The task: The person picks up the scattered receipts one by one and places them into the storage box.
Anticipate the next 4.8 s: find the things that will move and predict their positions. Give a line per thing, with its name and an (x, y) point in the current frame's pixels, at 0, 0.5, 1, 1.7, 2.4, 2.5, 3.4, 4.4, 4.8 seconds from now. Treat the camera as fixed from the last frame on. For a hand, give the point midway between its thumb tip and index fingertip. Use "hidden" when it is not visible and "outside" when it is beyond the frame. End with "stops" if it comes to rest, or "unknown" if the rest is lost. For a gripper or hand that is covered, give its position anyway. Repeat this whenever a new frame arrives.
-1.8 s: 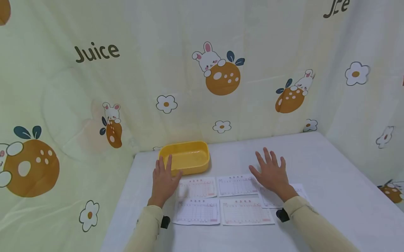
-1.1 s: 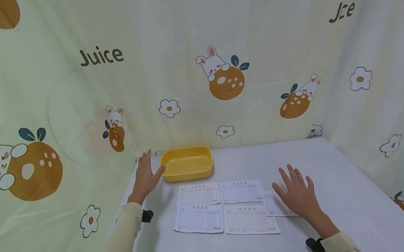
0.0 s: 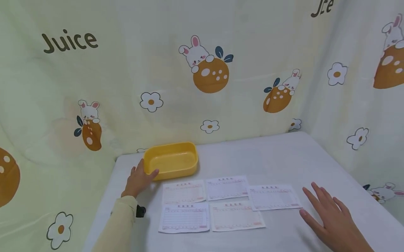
white paper receipt: (274, 197) (274, 197) (274, 197) (276, 199) (282, 202) (286, 202) (286, 178) (214, 120) (197, 119)
right hand: (305, 196) (314, 198) (302, 185) (296, 186) (309, 192) (312, 191) (317, 170) (244, 114) (224, 114)

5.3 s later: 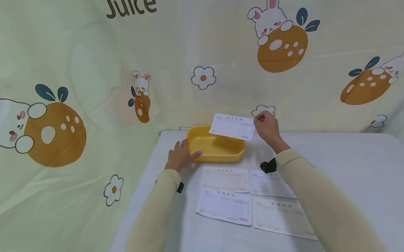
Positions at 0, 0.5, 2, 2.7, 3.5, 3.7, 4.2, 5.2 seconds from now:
white paper receipt: (232, 127) (216, 141) (212, 150) stops
white paper receipt: (275, 184) (275, 184) (275, 184) (275, 184) (275, 184) (275, 184) (280, 187) (282, 176)
right hand: (261, 120) (241, 130) (265, 129) (307, 149) (307, 172) (305, 174) (306, 178) (311, 166)

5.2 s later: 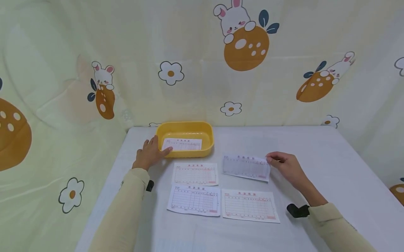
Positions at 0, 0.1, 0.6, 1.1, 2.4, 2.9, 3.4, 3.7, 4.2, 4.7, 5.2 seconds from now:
white paper receipt: (246, 168) (245, 167) (238, 159) (222, 146) (186, 132) (180, 137) (181, 144) stops
right hand: (271, 157) (270, 156) (263, 148) (247, 136) (207, 122) (199, 126) (199, 126) (207, 127) (226, 136) (249, 154) (269, 181)

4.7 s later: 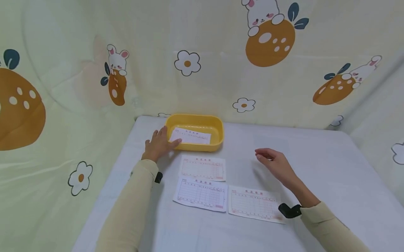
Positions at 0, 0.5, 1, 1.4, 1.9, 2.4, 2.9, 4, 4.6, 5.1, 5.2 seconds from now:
pink-printed paper receipt: (256, 204) (256, 204) (256, 204) (258, 200) (262, 196) (256, 176) (238, 150) (194, 122) (190, 131) (188, 135) (188, 135)
right hand: (260, 153) (278, 182) (282, 194) (288, 193) (291, 190) (285, 173) (267, 148) (222, 118) (215, 122) stops

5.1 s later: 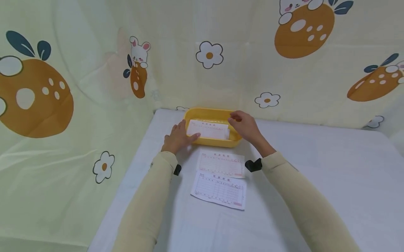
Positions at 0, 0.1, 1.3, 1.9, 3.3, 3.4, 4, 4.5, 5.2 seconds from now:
white paper receipt: (219, 190) (219, 190) (219, 190) (219, 190) (223, 170) (225, 164) (221, 117) (210, 109) (209, 120)
right hand: (235, 117) (236, 118) (252, 162) (251, 181) (259, 168) (259, 162) (256, 120) (242, 110) (236, 115)

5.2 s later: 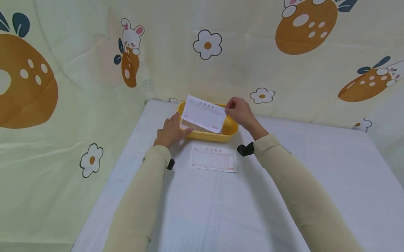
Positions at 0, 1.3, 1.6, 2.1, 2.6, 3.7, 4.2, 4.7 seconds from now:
white paper receipt: (205, 114) (203, 123) stops
pink-printed paper receipt: (213, 158) (213, 158) (213, 158) (218, 157) (223, 157) (225, 160) stops
right hand: (232, 110) (244, 129) (243, 141) (241, 152) (245, 152) (247, 153) stops

